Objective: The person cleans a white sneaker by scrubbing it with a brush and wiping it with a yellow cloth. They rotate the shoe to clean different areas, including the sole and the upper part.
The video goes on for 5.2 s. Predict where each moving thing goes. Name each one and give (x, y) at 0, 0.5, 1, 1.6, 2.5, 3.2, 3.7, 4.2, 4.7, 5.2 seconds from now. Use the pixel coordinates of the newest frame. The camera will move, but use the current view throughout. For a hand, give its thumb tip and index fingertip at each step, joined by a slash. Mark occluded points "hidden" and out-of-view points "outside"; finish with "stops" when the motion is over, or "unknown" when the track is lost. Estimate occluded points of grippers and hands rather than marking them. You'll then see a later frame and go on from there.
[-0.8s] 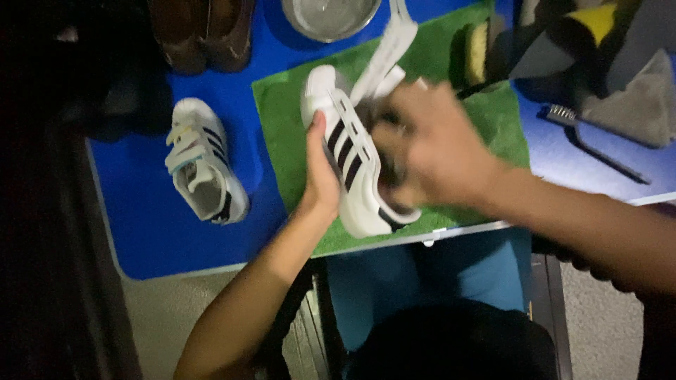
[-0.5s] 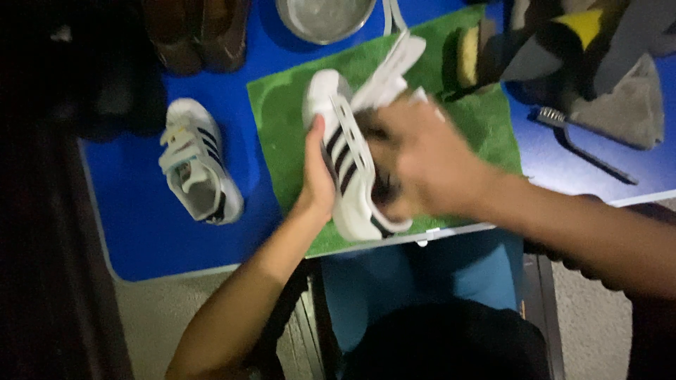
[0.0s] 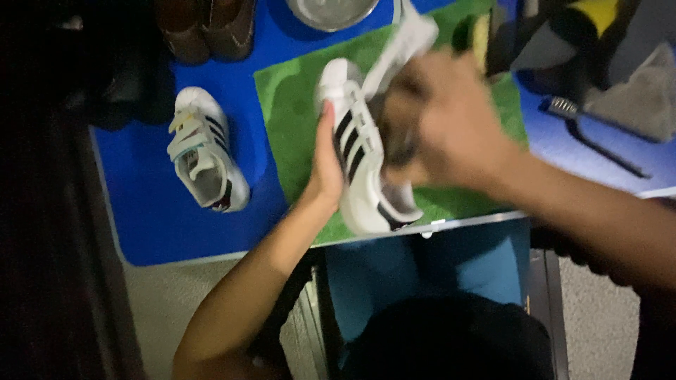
white sneaker with black stripes: (364, 151) (368, 157) (378, 177) (386, 155) (377, 145) (383, 133) (385, 134) (387, 146) (386, 155) (389, 158)
brown wooden shoe brush: (399, 119) (415, 117) (423, 128) (419, 132) (409, 133) (421, 112) (447, 91) (443, 97) (428, 121) (426, 136)
left hand: (326, 108)/(360, 107) (335, 119)/(367, 113) (340, 140)/(369, 131) (424, 199)/(361, 124) (381, 168)/(350, 106) (390, 164)/(349, 101) (397, 166)/(345, 107) (404, 174)/(352, 112) (403, 173)/(351, 121) (406, 179)/(355, 126)
right hand: (376, 178)/(390, 122) (392, 186)/(412, 129) (386, 192)/(409, 142) (405, 154)/(417, 135) (394, 173)/(403, 112) (398, 162)/(429, 112) (412, 148)/(441, 94) (400, 148)/(446, 100) (407, 152)/(427, 120) (400, 169)/(425, 134)

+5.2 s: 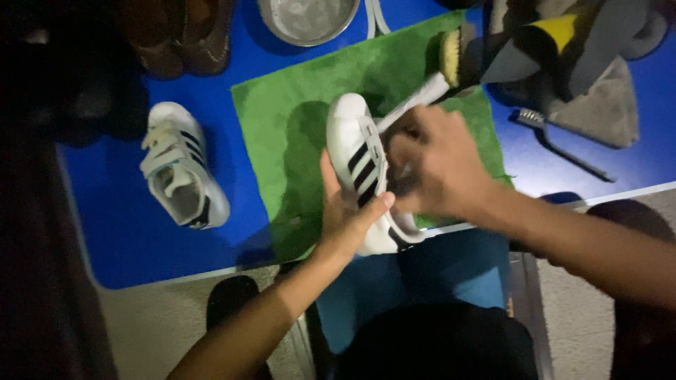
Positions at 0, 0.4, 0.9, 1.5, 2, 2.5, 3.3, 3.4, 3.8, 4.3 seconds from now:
white sneaker with black stripes: (370, 175) (371, 163) (366, 162) (370, 162) (372, 166) (375, 162) (376, 149) (382, 153) (371, 159) (366, 156)
brown wooden shoe brush: (404, 153) (412, 130) (413, 130) (416, 126) (412, 127) (405, 160) (406, 158) (418, 128) (406, 161) (407, 153)
left hand: (386, 195)/(335, 144) (386, 187)/(332, 136) (386, 182)/(329, 130) (386, 188)/(332, 138) (388, 189)/(337, 137) (387, 186)/(340, 133) (385, 181)/(346, 122) (390, 180)/(345, 125) (387, 183)/(336, 132) (382, 185)/(333, 133)
right hand: (381, 186)/(402, 152) (380, 179)/(414, 136) (387, 172)/(412, 125) (386, 168)/(419, 137) (389, 165)/(412, 129) (390, 183)/(406, 148) (393, 191)/(406, 151) (385, 179)/(410, 129) (392, 188)/(414, 155) (389, 184)/(413, 143)

